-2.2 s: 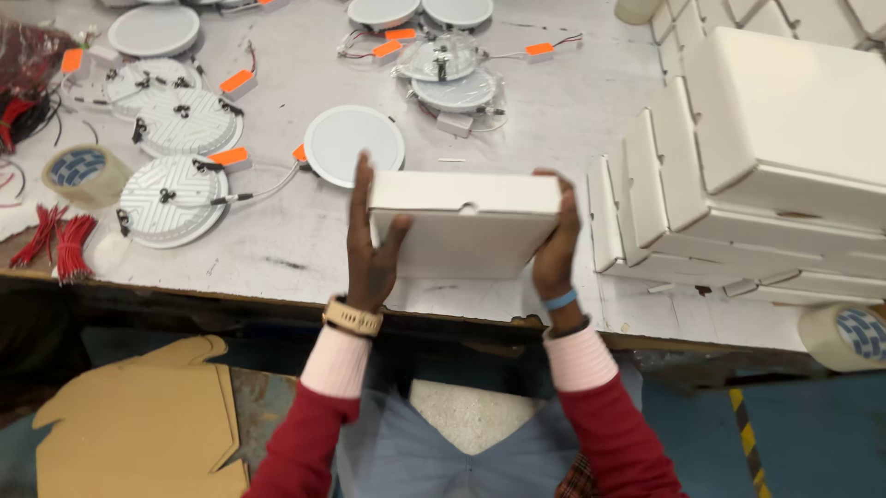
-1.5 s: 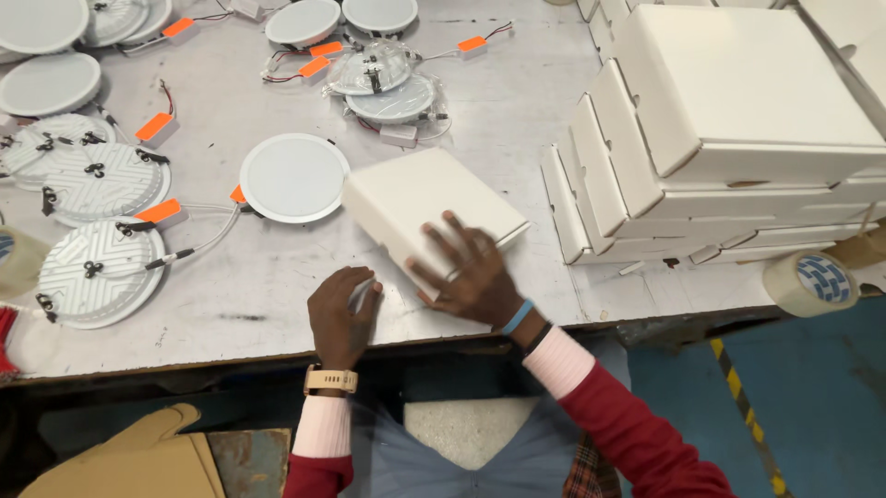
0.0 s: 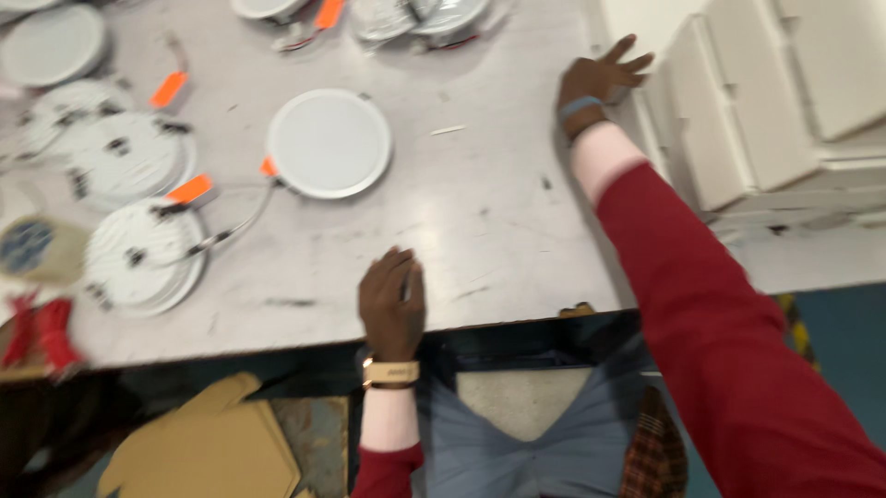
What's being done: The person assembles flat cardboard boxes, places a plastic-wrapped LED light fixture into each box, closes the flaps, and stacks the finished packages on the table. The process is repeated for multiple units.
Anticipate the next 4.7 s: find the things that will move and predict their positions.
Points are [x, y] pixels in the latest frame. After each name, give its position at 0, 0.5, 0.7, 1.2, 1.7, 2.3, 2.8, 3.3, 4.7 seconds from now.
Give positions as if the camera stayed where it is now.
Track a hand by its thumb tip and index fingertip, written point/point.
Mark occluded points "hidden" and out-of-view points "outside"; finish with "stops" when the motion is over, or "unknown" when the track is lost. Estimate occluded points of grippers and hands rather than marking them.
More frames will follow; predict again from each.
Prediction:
foldable brown and white cardboard box: [201, 454] [201, 454] [201, 454] [201, 454] outside outside [280, 393] [408, 294] [362, 340]
left hand: [414, 265]/[412, 260] [409, 270]/[407, 268] [412, 274]/[409, 271] [322, 359]/[309, 350] outside outside outside/[228, 441] [325, 447]/[306, 437] [392, 404]/[359, 377]
right hand: [585, 95]/[595, 61] [522, 89]/[568, 27] unknown

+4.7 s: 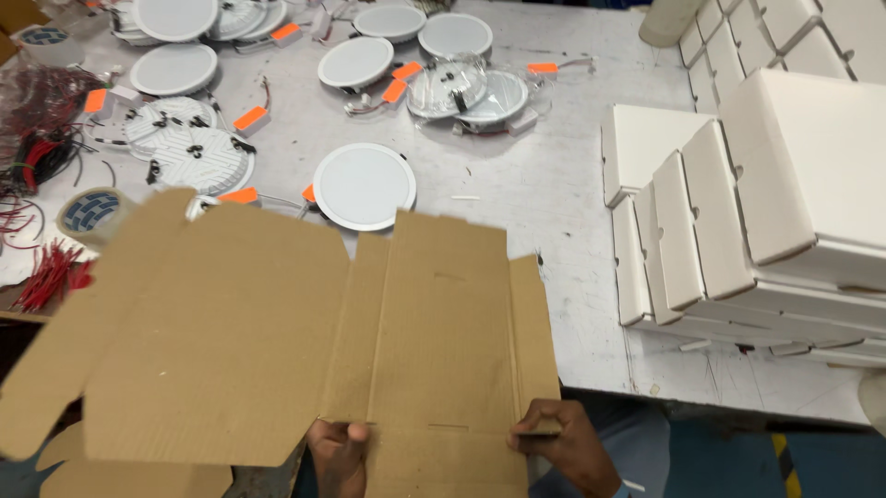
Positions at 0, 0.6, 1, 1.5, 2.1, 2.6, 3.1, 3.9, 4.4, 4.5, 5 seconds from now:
foldable brown and white cardboard box: [346, 346] [420, 326] [488, 269] [472, 258] [492, 263] [476, 283] [511, 298] [504, 302] [499, 298] [497, 295] [503, 300]
left hand: [360, 414]/[338, 387] [403, 430]/[403, 403] [460, 326]/[414, 278] [428, 316]/[424, 311] [443, 307]/[430, 298] [438, 375]/[402, 342] [358, 236]/[336, 209] [476, 16]/[492, 2] [450, 445]/[439, 410] [450, 422]/[431, 401] [440, 347]/[421, 292]
right hand: [515, 445]/[527, 439] [562, 422]/[557, 395] [548, 319]/[560, 309] [449, 353]/[463, 327] [477, 352]/[489, 336] [469, 419]/[469, 380] [601, 357]/[608, 335] [556, 402]/[544, 372] [519, 407]/[508, 390] [516, 408]/[501, 398] [571, 408]/[579, 399]

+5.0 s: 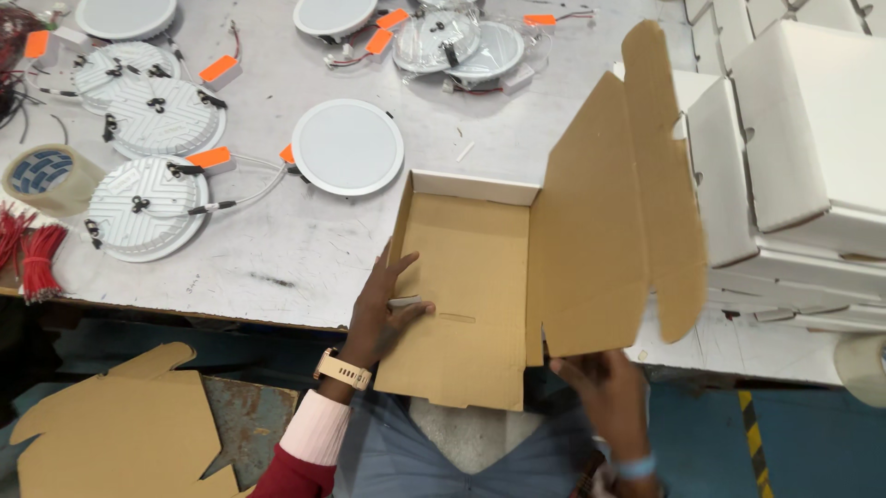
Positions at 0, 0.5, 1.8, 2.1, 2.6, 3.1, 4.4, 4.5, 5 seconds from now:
foldable brown and white cardboard box: [505, 263] [500, 262] [482, 256] [493, 244] [493, 237] [494, 222] [489, 214] [493, 206] [490, 225]
left hand: [433, 311]/[414, 253] [410, 383]/[419, 254] [417, 367]/[423, 291] [424, 367]/[429, 293] [414, 313]/[417, 291] [400, 277]/[403, 258] [528, 298]/[516, 253] [532, 294]/[519, 260] [514, 269]/[519, 269]
right hand: [562, 370]/[570, 361] [550, 320]/[553, 292] [522, 336]/[544, 263] [504, 307]/[525, 273] [520, 295]/[540, 291] [540, 281]/[547, 280] [524, 294]/[542, 293] [524, 300]/[544, 289] [539, 298]/[540, 271]

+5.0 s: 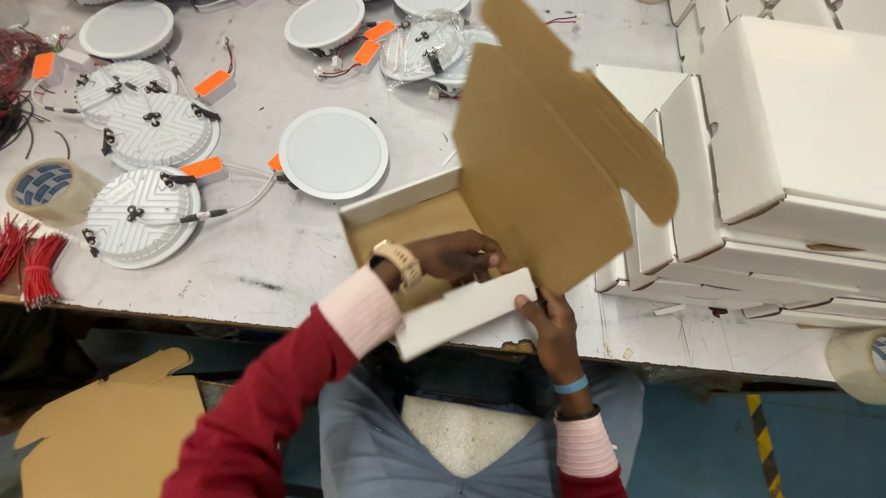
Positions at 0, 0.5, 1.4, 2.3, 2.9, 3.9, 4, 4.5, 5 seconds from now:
foldable brown and white cardboard box: [471, 228] [457, 238] [466, 242] [457, 251] [456, 252] [483, 235] [475, 235] [353, 217] [347, 201]
plastic-wrapped round LED light: [454, 79] [454, 79] [454, 79] [454, 79] [454, 79] [454, 79] [454, 79] [454, 79] [469, 43]
left hand: [496, 271]/[502, 271] [501, 284]/[517, 261] [432, 260]/[453, 251] [453, 331]/[440, 312] [448, 355]/[456, 326] [335, 225]/[318, 213] [352, 243]/[334, 224] [331, 268]/[284, 218] [316, 279]/[269, 229]
right hand: [520, 299]/[522, 272] [522, 297]/[521, 273] [506, 282]/[515, 281] [455, 349]/[457, 314] [468, 333]/[479, 300] [527, 303]/[526, 279] [514, 299]/[521, 267] [437, 223]/[439, 196] [480, 65]/[490, 77]

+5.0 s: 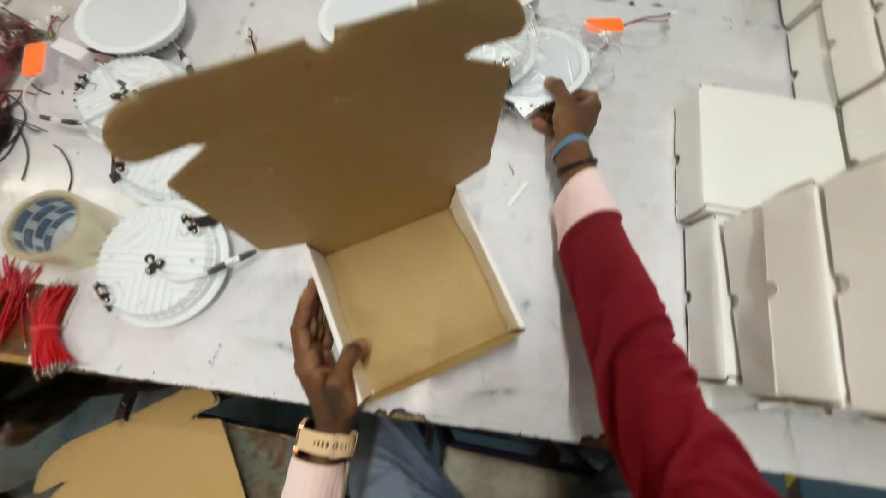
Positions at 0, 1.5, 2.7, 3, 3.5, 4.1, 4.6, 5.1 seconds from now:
foldable brown and white cardboard box: [401, 263] [469, 295] [456, 276] [460, 281] [478, 293] [482, 305] [482, 305] [490, 313]
plastic-wrapped round LED light: [548, 64] [460, 357] [468, 367] [468, 364] [481, 402] [494, 444] [503, 458] [499, 425]
left hand: [364, 349]/[311, 293] [399, 333]/[404, 312] [468, 309]/[446, 262] [468, 312]/[450, 263] [415, 279]/[406, 269] [379, 228]/[368, 202] [381, 221]/[377, 208] [383, 224]/[386, 211]
right hand: [550, 79]/[560, 94] [587, 282]/[603, 249] [533, 296]/[544, 293] [537, 302]/[542, 295] [550, 354]/[550, 326] [549, 418]/[551, 392] [520, 444]/[508, 414] [530, 417]/[551, 417]

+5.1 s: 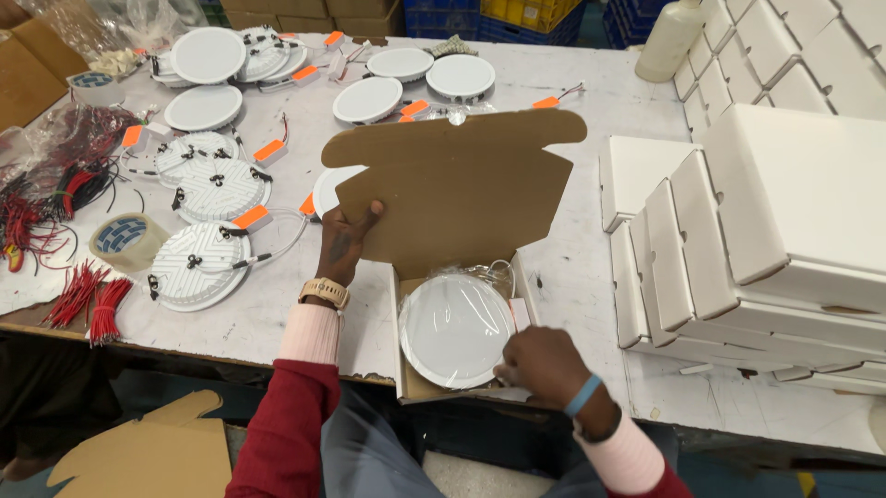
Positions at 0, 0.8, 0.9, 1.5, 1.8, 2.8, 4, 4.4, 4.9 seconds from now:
foldable brown and white cardboard box: [460, 277] [488, 277] [488, 282] [497, 374] [492, 339] [512, 354] [501, 341] [502, 351] [497, 338]
plastic-wrapped round LED light: [457, 329] [476, 332] [477, 333] [473, 334] [470, 334] [491, 379] [481, 378] [480, 377] [476, 365]
left hand: [380, 203]/[384, 203] [443, 243]/[406, 212] [469, 280]/[401, 231] [430, 440]/[415, 344] [427, 370]/[404, 295] [438, 369]/[421, 295] [451, 340]/[414, 294] [447, 341]/[412, 298] [454, 342]/[414, 297]
right hand: [498, 371]/[515, 372] [537, 223]/[561, 198] [517, 257]/[566, 214] [591, 402]/[558, 327] [612, 391]/[592, 287] [568, 379]/[595, 325] [509, 437]/[501, 424] [516, 427]/[509, 415] [492, 419]/[487, 406]

